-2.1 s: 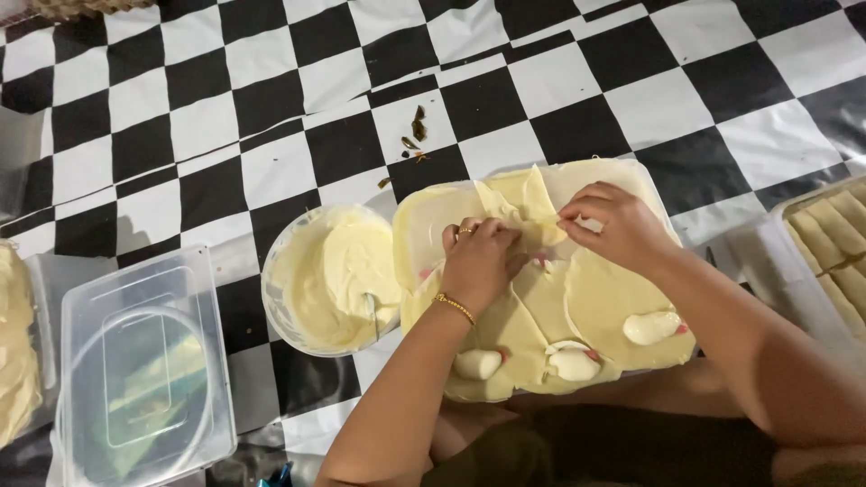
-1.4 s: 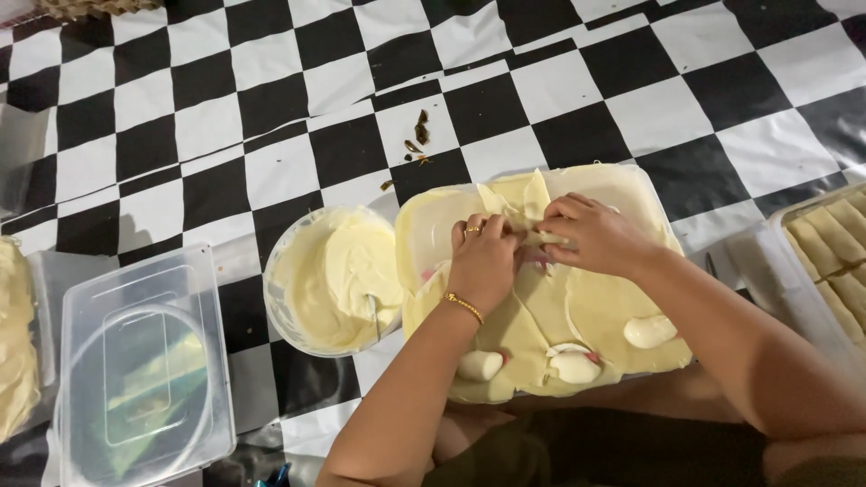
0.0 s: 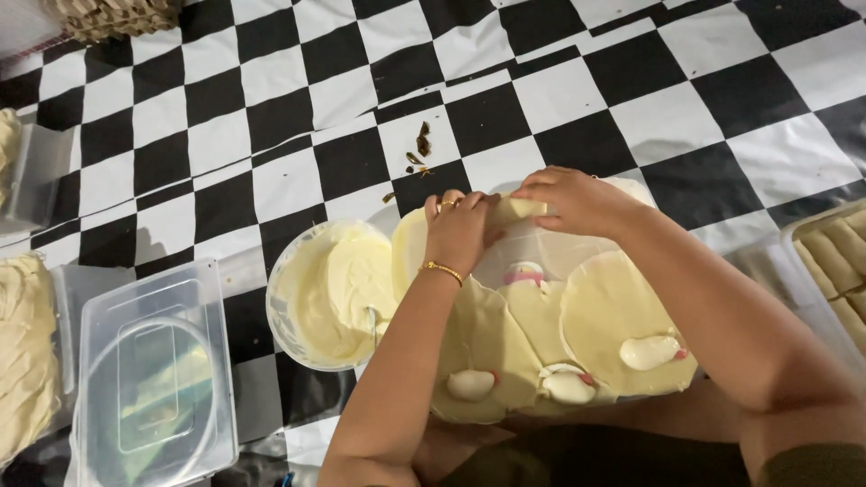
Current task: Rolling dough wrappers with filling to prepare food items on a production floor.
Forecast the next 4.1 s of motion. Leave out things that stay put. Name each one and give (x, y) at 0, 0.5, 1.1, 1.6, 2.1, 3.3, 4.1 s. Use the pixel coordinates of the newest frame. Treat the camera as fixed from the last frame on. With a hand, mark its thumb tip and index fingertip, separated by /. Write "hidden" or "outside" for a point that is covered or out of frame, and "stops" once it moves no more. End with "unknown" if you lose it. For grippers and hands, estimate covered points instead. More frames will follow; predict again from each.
pale yellow filled dough wrapper: (516, 210) (510, 226) (514, 199) (536, 318) (550, 374) outside outside
left hand: (500, 230)/(493, 207) (498, 247)/(494, 226) (527, 227)/(513, 179) (515, 313)/(537, 281) (509, 369)/(568, 353) (479, 413)/(578, 454) (554, 450)/(672, 422)
right hand: (543, 221)/(526, 201) (539, 230)/(527, 213) (533, 202)/(525, 168) (549, 445)/(547, 339) outside/(585, 416) outside outside

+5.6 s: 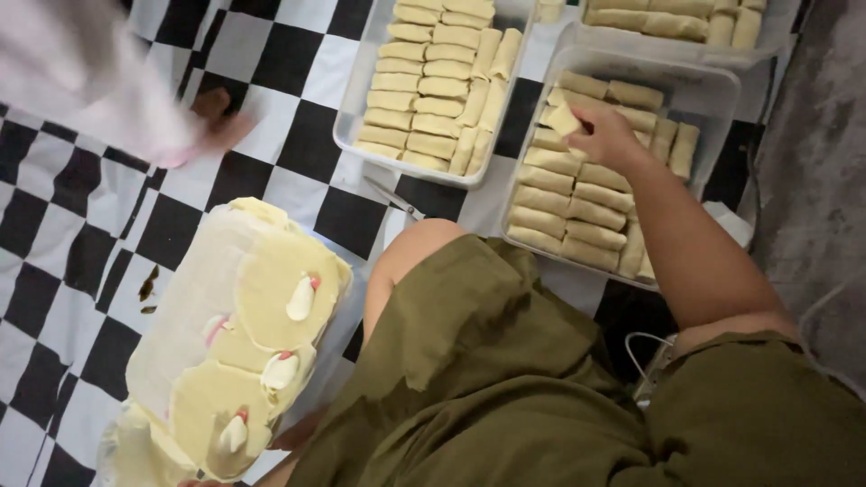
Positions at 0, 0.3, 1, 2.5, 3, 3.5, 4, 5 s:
pale yellow filled dough wrapper: (562, 119) (554, 136) hidden hidden hidden hidden hidden hidden
pale yellow filled dough wrapper: (287, 284) (287, 284) (287, 284) (280, 291) (268, 300) (280, 291) (283, 283) (270, 298)
right hand: (570, 142)/(571, 112) (568, 148)/(559, 127) (354, 236)/(337, 228) (323, 272)/(318, 272) (308, 323)/(313, 326) (360, 256)/(343, 241) (341, 256)/(333, 252) (310, 308)/(296, 284)

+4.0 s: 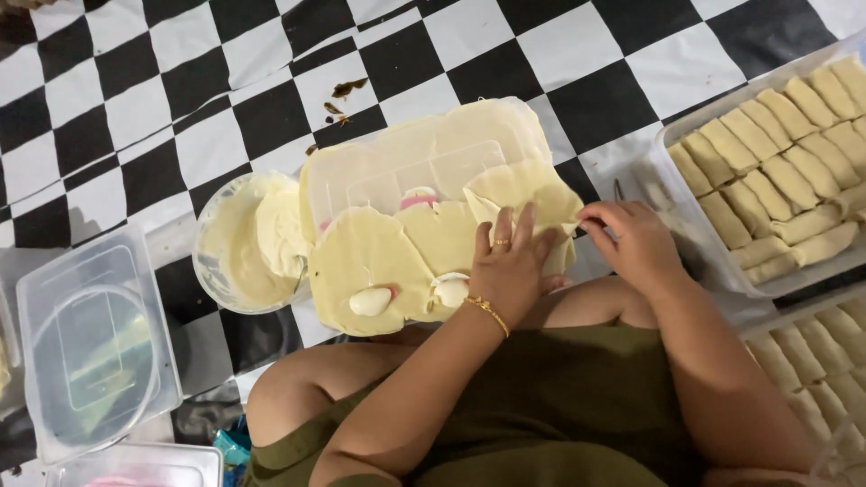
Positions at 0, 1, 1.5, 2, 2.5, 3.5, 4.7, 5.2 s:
pale yellow filled dough wrapper: (525, 206) (518, 214) (512, 214) (504, 209) (495, 190) (493, 162) (584, 230) (842, 295)
left hand: (569, 282)/(554, 233) (528, 270)/(511, 238) (516, 260)/(513, 244) (491, 225)/(481, 209) (474, 203)/(480, 189) (475, 184)/(478, 161) (547, 292)/(557, 227) (380, 254)/(399, 228)
right hand: (583, 226)/(582, 218) (539, 254)/(543, 221) (533, 254)/(531, 236) (523, 217)/(528, 209) (516, 184)/(515, 182) (521, 170)/(507, 148) (600, 250)/(583, 210) (831, 318)/(858, 296)

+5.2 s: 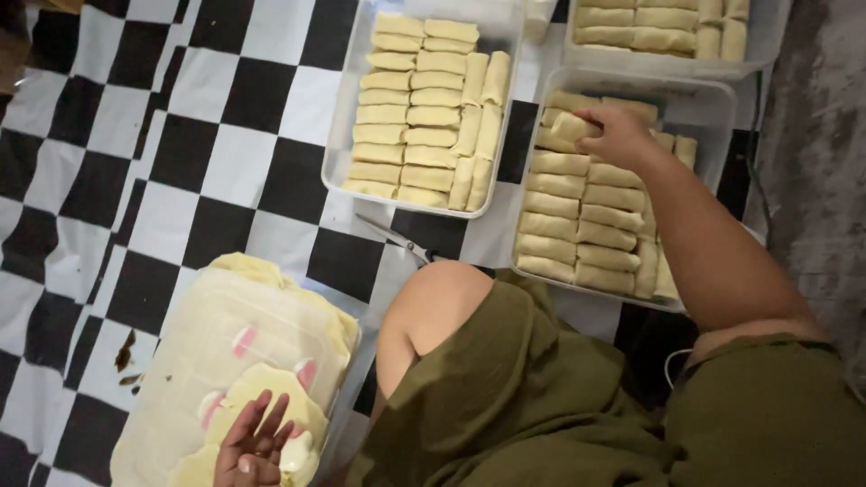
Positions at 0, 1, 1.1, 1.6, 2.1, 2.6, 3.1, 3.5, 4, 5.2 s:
pale yellow filled dough wrapper: (238, 468) (256, 451) (255, 447) (227, 470) (213, 486) (236, 461) (237, 453) (220, 471) outside (224, 475)
left hand: (249, 446)/(257, 404) (267, 474)/(240, 473) (297, 479)/(262, 471) (278, 482)/(282, 479) (273, 472)/(281, 472) outside (282, 482)/(268, 459) outside/(249, 473) outside/(264, 475) (301, 477)/(273, 455)
right hand: (583, 147)/(581, 116) (377, 297)/(344, 285) (355, 379)/(329, 372) (289, 442)/(286, 436) outside (290, 397)/(290, 385) (290, 402)/(299, 384) (273, 435)/(281, 423) (254, 438)/(237, 435) (292, 480)/(267, 453)

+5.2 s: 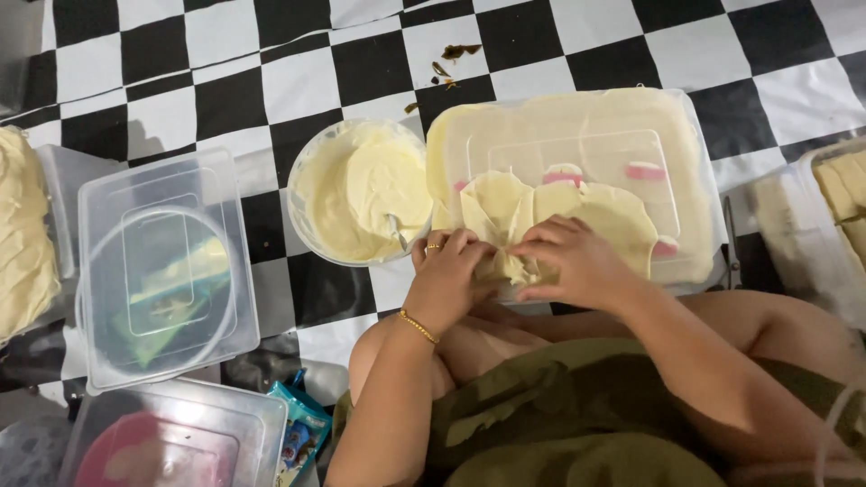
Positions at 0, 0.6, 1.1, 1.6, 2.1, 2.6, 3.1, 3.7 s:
pale yellow filled dough wrapper: (501, 230) (495, 216) (496, 210) (503, 203) (502, 182) (511, 159) (566, 230) (652, 277)
left hand: (498, 293)/(492, 254) (486, 238)/(478, 231) (481, 221)/(476, 206) (490, 226)/(490, 194) (477, 181)/(473, 176) (507, 187)/(506, 142) (508, 195)/(566, 185) (539, 231)/(630, 218)
right hand: (515, 291)/(520, 253) (519, 241)/(521, 226) (525, 222)/(517, 209) (524, 218)/(513, 197) (530, 185)/(527, 173) (532, 169)/(526, 140) (592, 318)/(577, 193) (632, 318)/(672, 246)

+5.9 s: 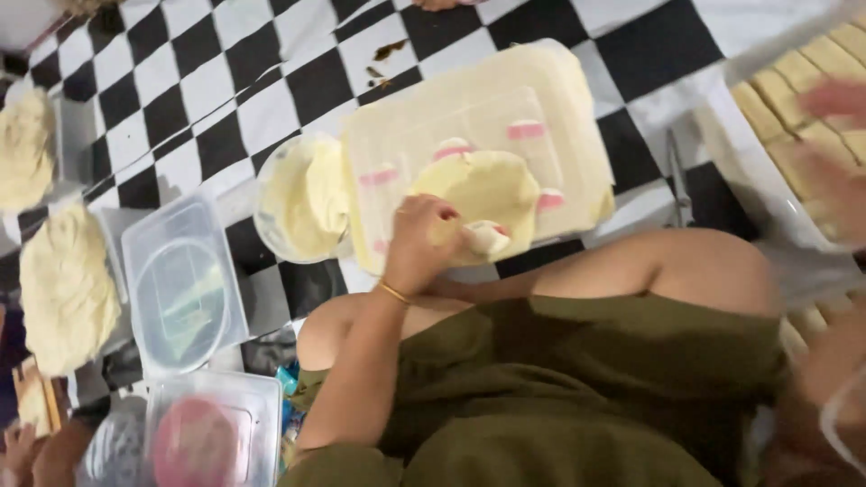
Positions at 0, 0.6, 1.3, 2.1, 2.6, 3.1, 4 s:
left hand: (474, 244)/(454, 221) (476, 246)/(468, 245) (448, 270)/(446, 258) (483, 248)/(478, 216) (492, 257)/(486, 231) (518, 290)/(515, 238) (495, 271)/(488, 228)
right hand: (719, 170)/(742, 113) (541, 237)/(545, 229) (507, 249)/(490, 239) (515, 234)/(513, 233) (508, 240)/(501, 224) (540, 177)/(515, 153) (504, 247)/(506, 221)

